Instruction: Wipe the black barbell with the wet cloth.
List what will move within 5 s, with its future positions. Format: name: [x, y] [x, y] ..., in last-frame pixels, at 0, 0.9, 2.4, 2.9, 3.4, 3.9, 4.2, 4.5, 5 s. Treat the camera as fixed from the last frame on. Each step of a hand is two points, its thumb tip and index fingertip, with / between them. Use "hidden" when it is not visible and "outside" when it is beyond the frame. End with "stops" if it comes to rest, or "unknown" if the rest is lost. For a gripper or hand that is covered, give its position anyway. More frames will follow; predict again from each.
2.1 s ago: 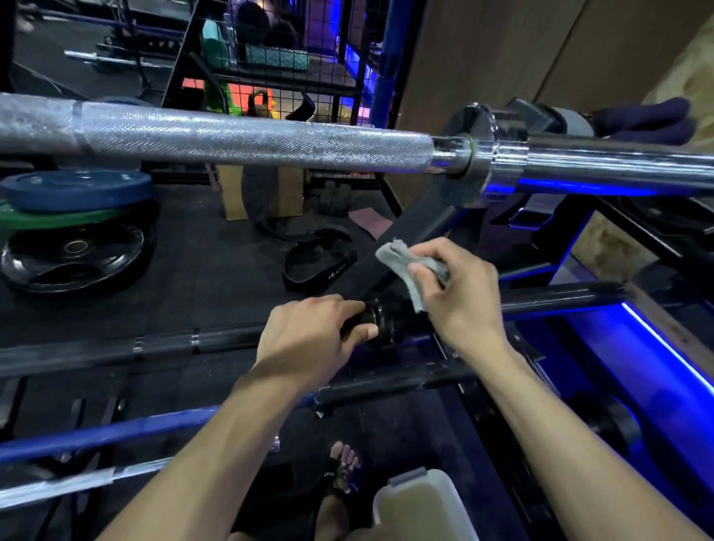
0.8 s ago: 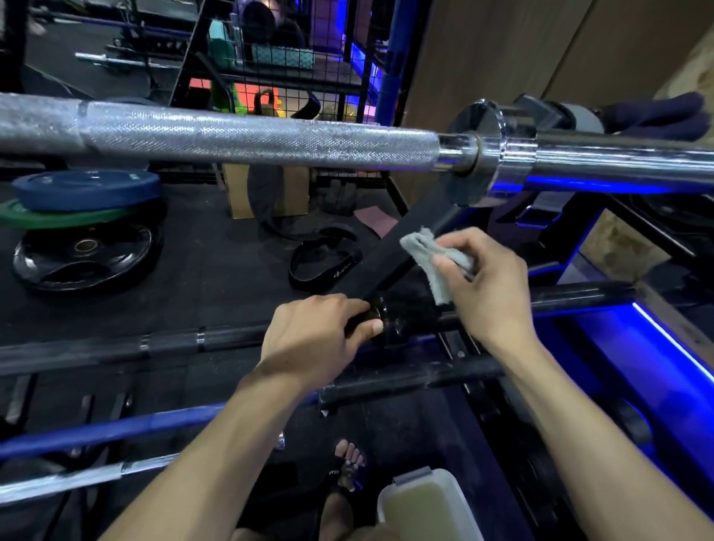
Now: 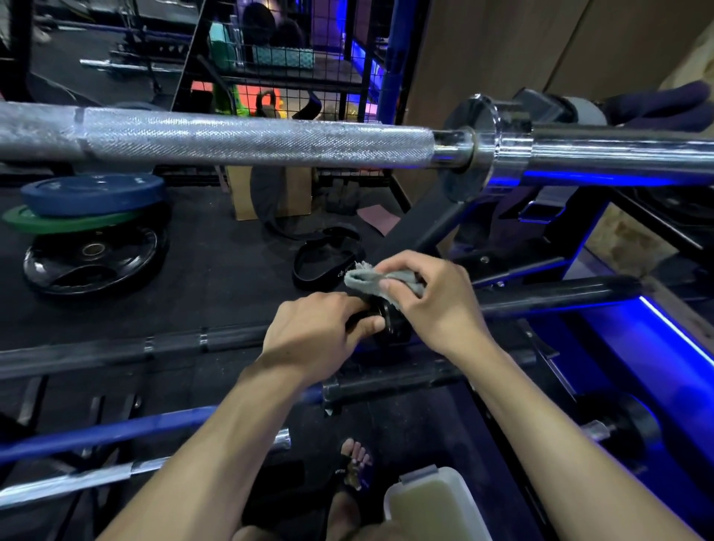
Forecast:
light grey cloth: [377, 281] [403, 291] [397, 286] [377, 298] [385, 294] [398, 296] [377, 280] [405, 281] [421, 275]
right hand: [384, 280]/[376, 272] [415, 296]/[414, 289] [411, 301]/[407, 290] [383, 301]/[386, 296] [394, 298]/[398, 292] [401, 301]/[411, 298] [376, 276]/[392, 277] [412, 281]/[421, 280] [426, 273]/[425, 270]

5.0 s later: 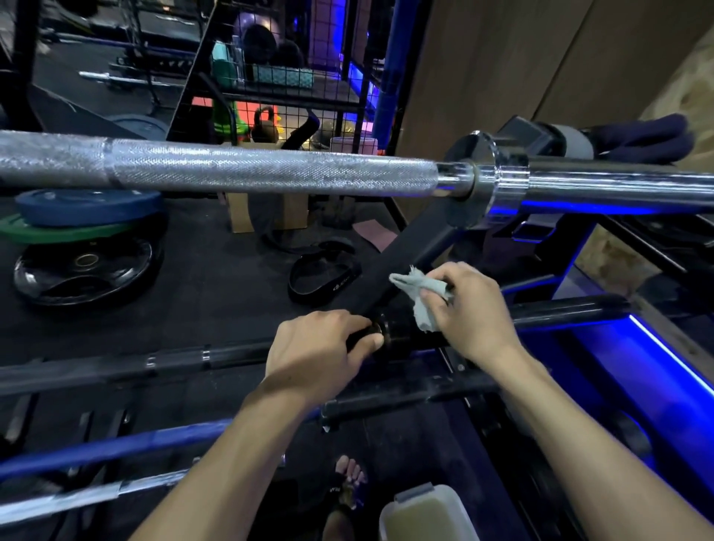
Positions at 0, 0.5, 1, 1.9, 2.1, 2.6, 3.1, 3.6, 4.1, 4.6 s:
light grey cloth: [421, 292] [387, 307] [395, 311] [391, 306] [388, 307] [394, 313] [395, 316] [391, 313] [402, 323] [505, 341]
left hand: [381, 328]/[371, 323] [395, 341]/[363, 331] [401, 328]/[357, 339] [404, 350]/[364, 338] [399, 328]/[353, 343] [402, 330]/[349, 345] [412, 360]/[375, 326] [408, 351]/[367, 328] [406, 339]/[369, 330] [414, 358]/[381, 294]
right hand: [425, 290]/[424, 287] [403, 313]/[395, 303] [407, 308]/[394, 300] [403, 300]/[389, 298] [399, 307]/[388, 306] [400, 306]/[391, 305] [406, 312]/[393, 309] [400, 310]/[390, 307] [411, 313]/[402, 311] [513, 337]/[507, 322]

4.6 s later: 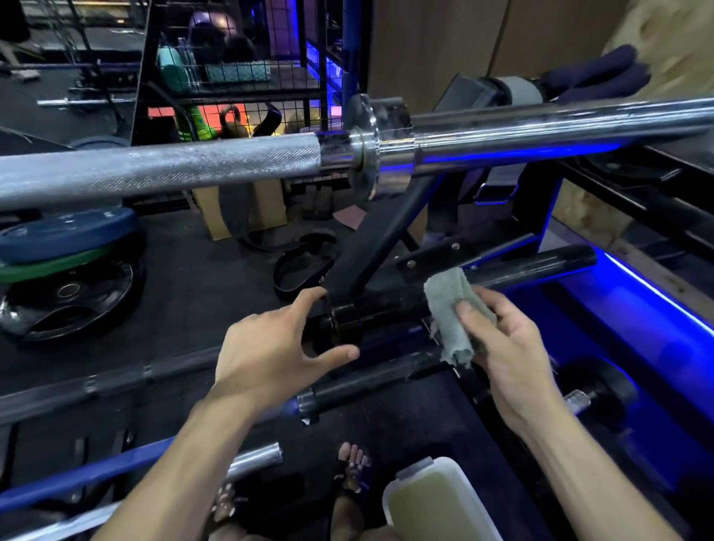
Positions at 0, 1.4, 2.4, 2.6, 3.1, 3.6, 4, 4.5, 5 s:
light grey cloth: [453, 310] [437, 291] [403, 289] [441, 269] [440, 282] [447, 278] [407, 268] [352, 292] [364, 291]
left hand: [359, 341]/[324, 281] [359, 346]/[327, 287] [354, 331]/[324, 271] [356, 342]/[326, 277] [358, 341]/[325, 277] [349, 321]/[320, 276] [351, 322]/[324, 285] [358, 331]/[327, 276] [359, 341]/[325, 281]
right hand: [458, 304]/[456, 290] [442, 273]/[443, 273] [405, 281]/[401, 269] [443, 261]/[439, 245] [448, 277]/[446, 274] [449, 268]/[445, 262] [424, 271]/[414, 234] [364, 307]/[354, 270] [392, 302]/[372, 272]

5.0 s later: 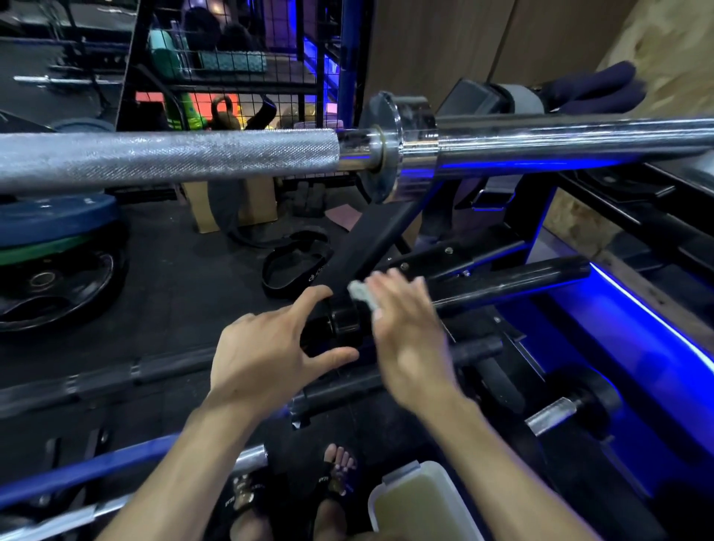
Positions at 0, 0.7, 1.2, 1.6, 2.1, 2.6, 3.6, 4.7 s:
light grey cloth: [364, 293] [461, 277] [427, 280] [440, 279] [436, 282] [386, 290] [406, 284] [381, 294]
right hand: [392, 306]/[373, 274] [477, 291]/[471, 272] [449, 284]/[428, 273] [463, 291]/[445, 269] [456, 301]/[441, 278] [407, 310]/[389, 290] [440, 305]/[409, 275] [411, 315]/[382, 292]

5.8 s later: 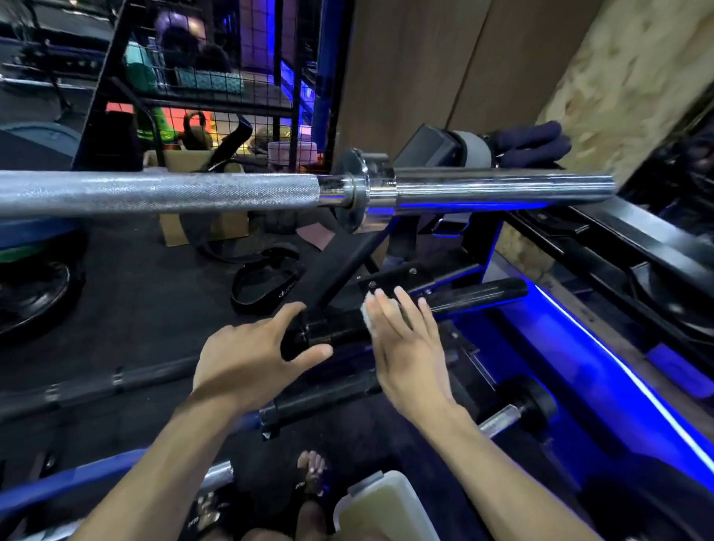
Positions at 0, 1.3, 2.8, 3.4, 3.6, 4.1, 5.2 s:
light grey cloth: [369, 312] [405, 299] [419, 290] [441, 286] [374, 304] [361, 305] [359, 309]
left hand: [333, 340]/[309, 294] [339, 351]/[310, 298] [345, 345]/[318, 308] [353, 344]/[331, 299] [352, 327]/[332, 296] [349, 328]/[332, 287] [363, 320]/[349, 294]
right hand: [387, 339]/[375, 302] [415, 307]/[401, 291] [437, 309]/[421, 291] [454, 288]/[440, 288] [392, 308]/[374, 300] [376, 304]/[361, 307] [372, 322]/[362, 297]

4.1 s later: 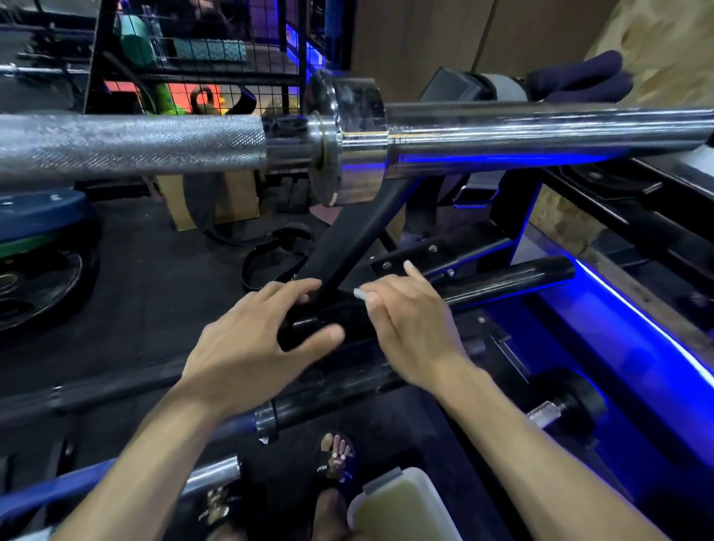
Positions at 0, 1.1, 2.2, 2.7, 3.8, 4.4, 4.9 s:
light grey cloth: [363, 294] [360, 300] [495, 277] [424, 273] [545, 267] [486, 263] [502, 260]
left hand: [340, 328]/[322, 275] [360, 317]/[346, 282] [377, 325]/[352, 302] [372, 338]/[353, 301] [349, 339]/[357, 305] [353, 335]/[364, 306] [374, 332]/[380, 293]
right hand: [380, 294]/[363, 296] [375, 317]/[364, 285] [517, 276]/[493, 262] [441, 281]/[427, 278] [572, 254]/[545, 279] [495, 279]/[478, 273] [517, 272]/[501, 261]

